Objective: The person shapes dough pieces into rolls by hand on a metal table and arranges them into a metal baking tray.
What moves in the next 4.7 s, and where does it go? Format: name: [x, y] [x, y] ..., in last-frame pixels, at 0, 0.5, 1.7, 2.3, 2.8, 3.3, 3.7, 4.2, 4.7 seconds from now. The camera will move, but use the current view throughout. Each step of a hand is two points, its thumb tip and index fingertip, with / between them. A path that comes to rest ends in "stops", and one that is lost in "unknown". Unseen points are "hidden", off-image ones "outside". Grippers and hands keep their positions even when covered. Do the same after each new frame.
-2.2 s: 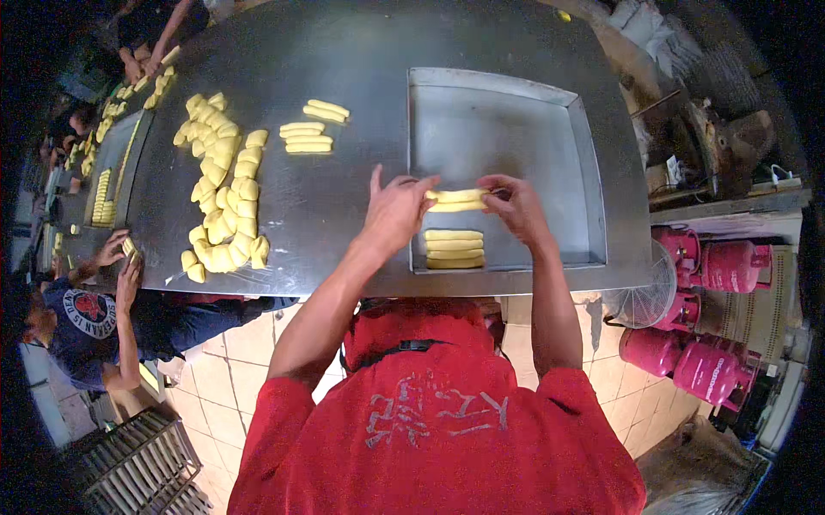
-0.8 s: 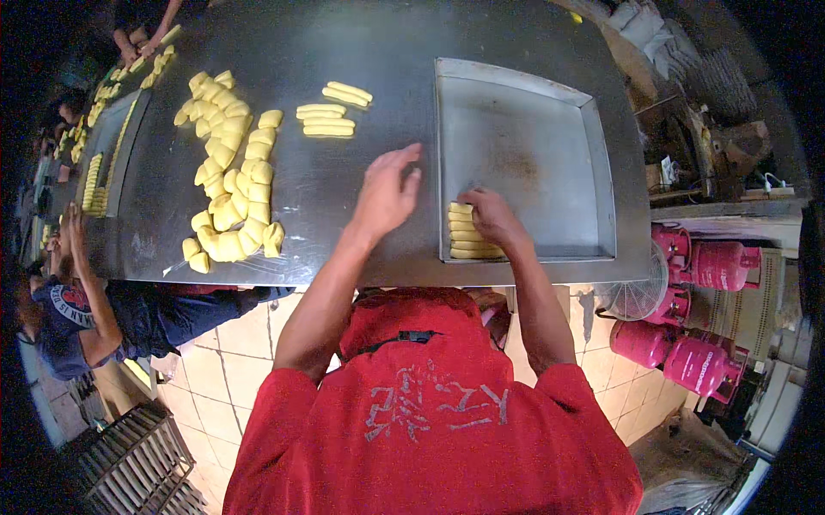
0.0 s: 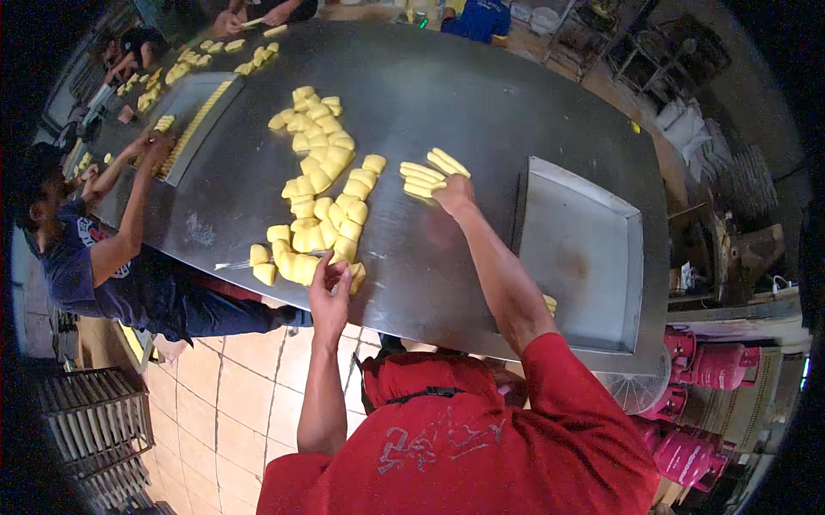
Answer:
pair of yellow dough rolls: [423, 188] [503, 212] [536, 287] [526, 281] [530, 284] stops
pair of yellow dough rolls: [447, 164] [447, 164] [447, 164] [447, 164] [445, 167] [486, 206] [562, 253] [535, 269] [540, 275]
left hand: [347, 272]/[334, 253] [466, 206]/[475, 203] [516, 276]/[521, 263] [435, 242]/[431, 209] [352, 263]/[336, 237] [454, 209]/[457, 200] [534, 247]/[537, 235] [506, 257]/[508, 258] [514, 272]/[518, 267]
right hand: [434, 192]/[440, 186] [511, 199]/[507, 192] [541, 287]/[537, 278] [535, 283]/[519, 275] [455, 182]/[462, 175] [503, 212]/[490, 197] [572, 252]/[567, 239] [541, 267]/[536, 263] [547, 274]/[538, 265]

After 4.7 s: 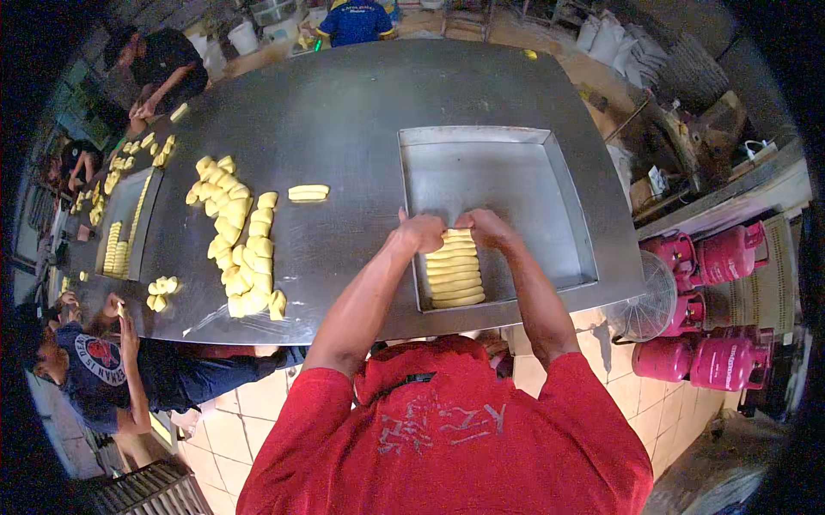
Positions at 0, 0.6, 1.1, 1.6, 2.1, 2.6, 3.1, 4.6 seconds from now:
pair of yellow dough rolls: [455, 237] [491, 212] stops
pair of yellow dough rolls: [308, 193] [308, 193] [306, 187] [400, 195] [452, 218] [449, 221] [488, 199] [488, 199]
yellow dough piece: [267, 200] [267, 200] [267, 200] [267, 200] [267, 200] [267, 200] [267, 200] [382, 257]
left hand: [430, 243]/[437, 237] [277, 250]/[267, 231] [267, 253]/[254, 243] [374, 198]/[378, 192] [421, 217]/[427, 212] [427, 222]/[434, 208] [318, 191]/[312, 186] [367, 255]/[375, 244]
right hand: [470, 233]/[459, 228] [412, 186]/[397, 175] [317, 188]/[322, 180] [424, 187]/[417, 180] [467, 215]/[463, 212] [456, 224]/[451, 218] [473, 237]/[475, 224] [384, 260]/[379, 248]

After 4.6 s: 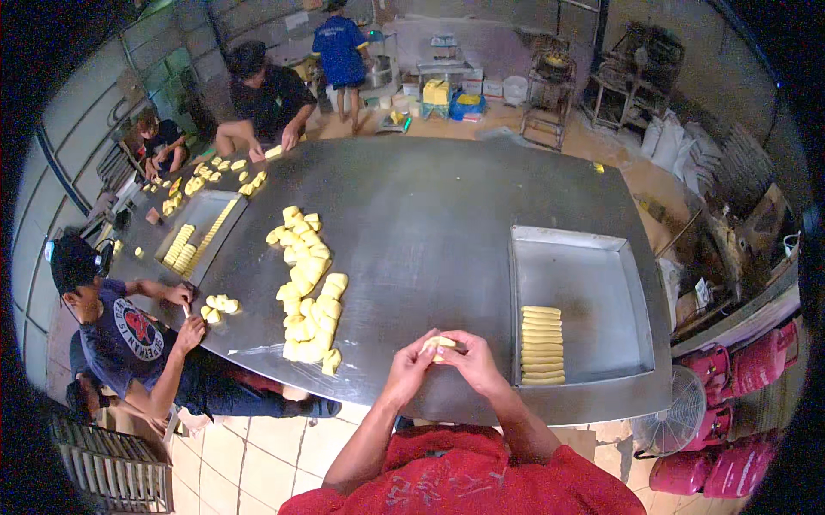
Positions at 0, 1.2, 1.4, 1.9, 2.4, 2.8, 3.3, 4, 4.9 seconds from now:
yellow dough piece: [440, 345] [420, 363] [427, 362] [429, 375] stops
left hand: [427, 341]/[434, 333] [422, 355]/[422, 355] [427, 352]/[423, 349] [424, 374]/[398, 358] [421, 370]/[397, 354] [423, 369]/[398, 350] [417, 377]/[399, 359] [414, 375]/[394, 360] [424, 368]/[400, 352]
right hand: [440, 348]/[437, 337] [425, 355]/[425, 350] [425, 357]/[425, 339] [441, 375]/[454, 335] [439, 366]/[461, 332] [442, 369]/[465, 334] [452, 363]/[463, 357] [447, 367]/[460, 339] [442, 366]/[467, 330]

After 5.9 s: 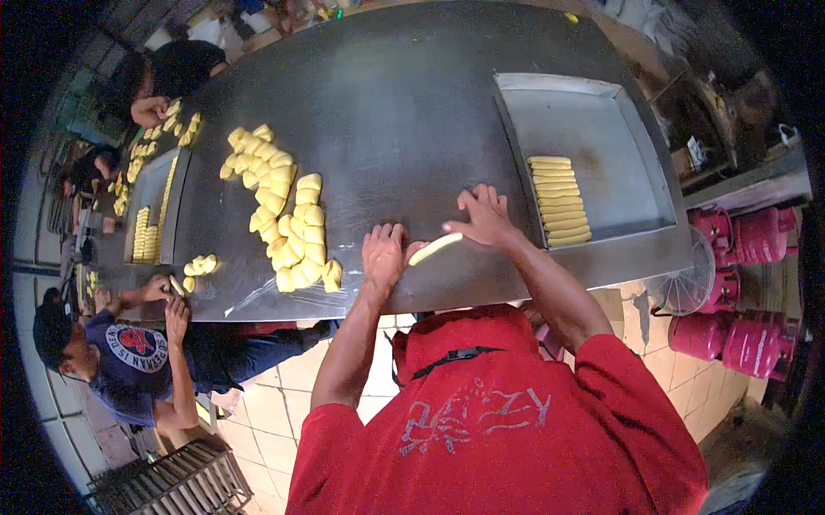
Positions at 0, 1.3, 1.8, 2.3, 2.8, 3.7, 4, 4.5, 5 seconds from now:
yellow dough piece: [434, 247] [408, 212] stops
yellow dough piece: [309, 182] hidden [283, 116] [434, 168] [457, 226] [455, 239] [450, 257] [451, 266] [449, 266]
yellow dough piece: [307, 197] hidden [294, 127] [348, 101] [354, 154] stops
left hand: [423, 244]/[401, 238] [322, 174]/[311, 174] [303, 122]/[269, 108] [343, 103]/[329, 86] [438, 217]/[451, 219] [446, 234]/[444, 220] [446, 252]/[441, 244] [437, 277]/[412, 261] [437, 276]/[411, 261]
right hand: [449, 231]/[466, 208] [477, 232]/[477, 220] [472, 230]/[472, 221] [432, 171]/[425, 156] [461, 223]/[456, 215] [455, 230]/[454, 224] [444, 257]/[441, 232] [467, 257]/[482, 211] [456, 274]/[467, 269]

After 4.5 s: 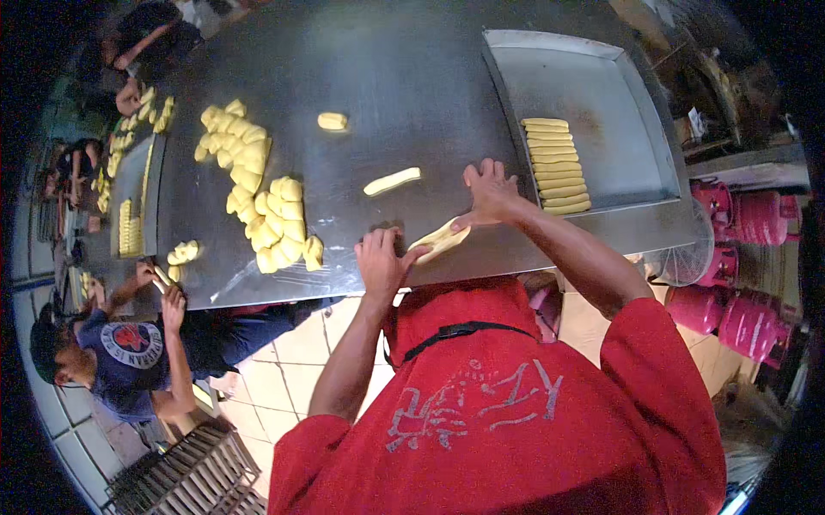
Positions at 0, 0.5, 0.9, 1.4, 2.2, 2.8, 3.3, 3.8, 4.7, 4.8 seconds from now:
yellow dough piece: [392, 180] [392, 180] [392, 180] [392, 180] [392, 180] [392, 180] [392, 180] [392, 180] [407, 183] [409, 182]
yellow dough piece: [440, 239] [437, 240] [439, 239] [435, 237] [435, 236] [430, 232] [431, 229] [427, 228] [417, 231] [417, 231]
left hand: [426, 250]/[399, 233] [426, 248]/[398, 233] [423, 249]/[396, 237] [419, 247]/[392, 236] [428, 233]/[396, 228] [419, 229]/[394, 225] [429, 235]/[411, 230] [429, 252]/[422, 226] [400, 206]/[378, 183] [398, 208]/[388, 184]
right hand: [458, 227]/[473, 177] [447, 246]/[458, 239] [457, 222]/[464, 174] [449, 224]/[461, 167] [445, 230]/[450, 177] [449, 216]/[456, 179] [461, 207]/[462, 195] [476, 219]/[466, 204] [447, 184]/[435, 166] [447, 185]/[436, 172]

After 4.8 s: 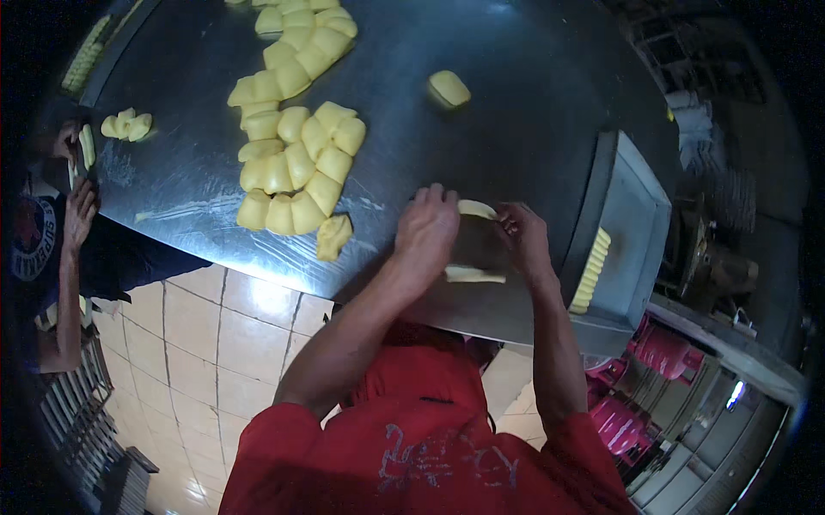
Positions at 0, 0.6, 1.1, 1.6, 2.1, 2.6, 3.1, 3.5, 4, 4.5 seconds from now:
yellow dough piece: [477, 209] [462, 243] [473, 245] [503, 237] [462, 187] stops
yellow dough piece: [474, 274] [464, 263] [469, 253] [498, 245] [458, 201] stops
yellow dough piece: [449, 89] [449, 89] [449, 89] [449, 89] [432, 84] [515, 210] [496, 252] [503, 265] [505, 269] [489, 297]
left hand: [451, 229]/[455, 196] [432, 249]/[440, 237] [453, 267]/[457, 239] [489, 262]/[481, 221] [437, 70]/[410, 56] [521, 220]/[505, 184] [504, 241]/[506, 231] [503, 257]/[504, 255] [499, 267]/[494, 251] [492, 295]/[487, 280]
right hand: [499, 229]/[498, 211] [495, 254]/[495, 241] [485, 264]/[489, 242] [549, 264]/[544, 252] [528, 229]/[532, 211] [527, 261]/[517, 247] [516, 247]/[520, 222] [503, 264]/[501, 243] [512, 277]/[510, 259] [492, 287]/[490, 270]

